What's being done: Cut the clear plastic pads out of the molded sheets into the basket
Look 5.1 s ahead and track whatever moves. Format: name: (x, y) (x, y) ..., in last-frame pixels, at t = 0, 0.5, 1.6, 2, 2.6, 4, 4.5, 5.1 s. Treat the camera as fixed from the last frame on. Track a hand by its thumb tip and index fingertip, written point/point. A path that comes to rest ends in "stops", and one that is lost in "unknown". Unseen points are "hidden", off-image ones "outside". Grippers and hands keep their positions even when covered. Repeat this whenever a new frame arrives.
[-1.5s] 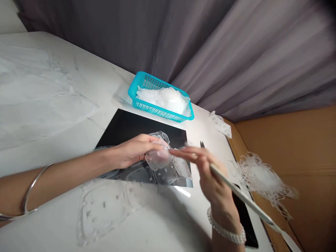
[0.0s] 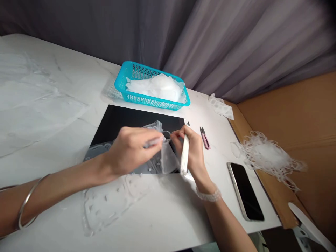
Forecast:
white-handled craft knife: (185, 150) (210, 159) (197, 176) (217, 151) (203, 144) (202, 146) (197, 153) (189, 171)
clear molded plastic sheet: (129, 175) (129, 175) (129, 175) (129, 175) (133, 167) (123, 164) stops
clear plastic pad: (156, 142) (152, 137) (159, 134) (161, 134) (177, 122) hidden hidden hidden
left hand: (163, 139)/(160, 145) (160, 120)/(165, 124) (150, 111)/(164, 125) (145, 110)/(166, 123) (156, 124)/(159, 123) (162, 163)/(169, 148) (163, 166)/(169, 150) (161, 165)/(168, 150)
right hand: (175, 136)/(186, 142) (181, 130)/(197, 140) (170, 141)/(188, 153) (187, 130)/(201, 142) (188, 120)/(198, 132) (183, 137)/(174, 136) (174, 145)/(168, 147) (174, 155)/(166, 150)

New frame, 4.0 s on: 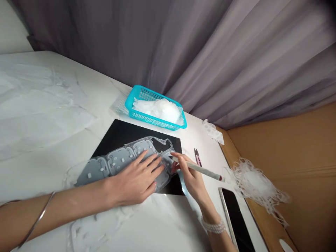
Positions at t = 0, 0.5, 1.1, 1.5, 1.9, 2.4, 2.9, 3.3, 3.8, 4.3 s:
white-handled craft knife: (197, 168) (192, 175) (183, 192) (175, 201) (201, 166) (237, 181) (204, 174) (194, 188) (212, 180) (218, 184)
clear molded plastic sheet: (121, 178) (121, 180) (122, 180) (123, 175) (124, 175) (135, 181) stops
clear plastic pad: (169, 161) (169, 161) (169, 161) (169, 161) (174, 156) (189, 161) (164, 167) (164, 165) (166, 157) (169, 163)
left hand: (158, 182)/(166, 166) (158, 184)/(165, 169) (157, 183)/(164, 169) (158, 183)/(163, 169) (153, 181)/(165, 167) (174, 151)/(176, 164) (174, 167)/(169, 171) (168, 162)/(159, 172) (170, 151)/(173, 151) (167, 152)/(173, 155)
right hand: (181, 157)/(172, 155) (172, 164)/(165, 165) (171, 174)/(163, 169) (167, 174)/(161, 165) (190, 158)/(184, 155) (207, 168)/(195, 164) (177, 159)/(191, 167) (177, 161)/(190, 171) (189, 157)/(201, 167) (185, 162)/(199, 171)

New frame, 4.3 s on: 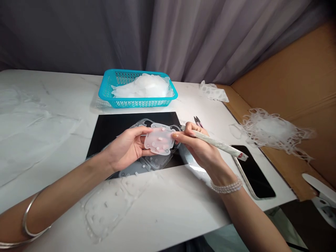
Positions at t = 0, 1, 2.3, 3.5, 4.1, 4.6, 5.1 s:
white-handled craft knife: (215, 143) (206, 144) (210, 124) (157, 130) (154, 153) (150, 152) (209, 116)
clear plastic pad: (130, 132) (130, 132) (130, 132) (130, 132) (130, 132) (130, 132) (163, 122)
left hand: (154, 129)/(163, 130) (145, 120)/(163, 127) (147, 161)/(150, 142) (141, 162)/(142, 146) (141, 162)/(141, 145) (140, 162)/(144, 142) (146, 134)/(151, 130)
right hand: (175, 133)/(193, 137) (174, 130)/(189, 137) (186, 118)/(202, 119) (138, 134)/(139, 139) (141, 141)/(136, 140) (142, 138)/(135, 136) (186, 114)/(178, 114)

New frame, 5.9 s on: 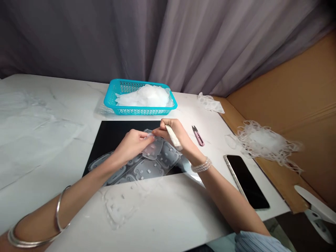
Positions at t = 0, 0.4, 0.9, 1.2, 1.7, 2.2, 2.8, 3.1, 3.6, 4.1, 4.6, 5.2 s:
white-handled craft knife: (173, 135) (178, 127) (178, 128) (177, 132) (173, 133) (208, 126) (206, 120) (210, 116) (208, 123) (207, 119) (203, 129) (186, 115)
clear plastic pad: (152, 146) (143, 139) (146, 143) (149, 142) (159, 145) (154, 137) (153, 136) (157, 130) (154, 131) (158, 134) (154, 132) (150, 117)
left hand: (159, 137)/(157, 143) (148, 129)/(148, 131) (156, 134)/(154, 139) (160, 135)/(157, 140) (169, 142)/(169, 144) (160, 130)/(164, 121) (158, 128)/(161, 126) (152, 123)/(157, 125) (138, 113)/(159, 121) (141, 112)/(164, 120) (139, 119)/(156, 126) (133, 114)/(147, 119)
right hand: (154, 132)/(168, 131) (162, 126)/(176, 126) (157, 131)/(173, 127) (158, 130)/(172, 127) (168, 129)/(175, 129) (165, 127)/(186, 123) (166, 126)/(182, 122) (170, 120)/(188, 119) (168, 116)/(187, 120) (166, 121)/(185, 122) (163, 118)/(182, 124) (155, 105)/(172, 108)

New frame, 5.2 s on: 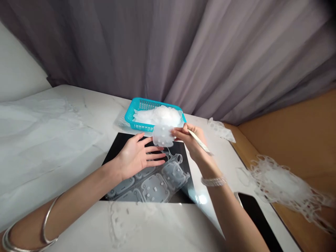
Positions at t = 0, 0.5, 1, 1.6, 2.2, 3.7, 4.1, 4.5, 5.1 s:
white-handled craft knife: (198, 141) (196, 134) (158, 169) (150, 182) (142, 201) (172, 153) (175, 159) (186, 158) (186, 157)
clear molded plastic sheet: (144, 184) (140, 182) (139, 182) (133, 182) (141, 180) (140, 190) (144, 181) (142, 183) (142, 183)
clear plastic pad: hidden (148, 159) (148, 159) (148, 159) (148, 159) (148, 173) (130, 155) (132, 158) (141, 158)
left hand: (150, 131)/(160, 136) (139, 162)/(147, 157) (120, 191)/(136, 180) (118, 191)/(135, 181) (121, 190)/(128, 184) (150, 166)/(152, 168) (129, 153)/(131, 154) (130, 143)/(136, 145) (129, 144)/(137, 144)
right hand: (171, 127)/(186, 132) (177, 120)/(168, 126) (134, 165)/(135, 171) (132, 170)/(132, 179) (133, 174)/(127, 168) (145, 153)/(162, 152) (163, 150)/(173, 154) (157, 146)/(171, 151) (151, 150)/(170, 152)

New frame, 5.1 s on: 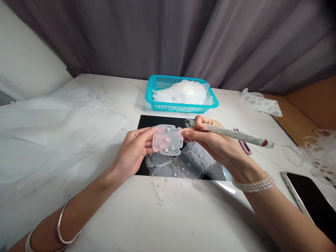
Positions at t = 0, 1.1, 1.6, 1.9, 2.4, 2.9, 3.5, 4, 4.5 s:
white-handled craft knife: (234, 135) (223, 137) (223, 104) (184, 75) (230, 144) (233, 130) (211, 139) (193, 129) (218, 140)
clear molded plastic sheet: (174, 165) (174, 165) (174, 165) (176, 160) (180, 154) (186, 146) (179, 148) (178, 148) hidden
clear plastic pad: (167, 140) (169, 140) (182, 96) hidden hidden hidden hidden hidden hidden
left hand: (159, 125)/(165, 125) (150, 121)/(172, 127) (148, 121)/(153, 117) (170, 156)/(176, 142) (166, 156)/(164, 138) (174, 160)/(173, 141) (180, 176)/(175, 157) (172, 173)/(176, 175) unknown
right hand: (185, 130)/(207, 131) (184, 130)/(200, 134) (188, 94)/(205, 97) (178, 71)/(185, 72) (212, 138)/(224, 136) (230, 121)/(234, 119) (186, 124)/(181, 125) (178, 120)/(174, 119) (197, 127)/(192, 120)

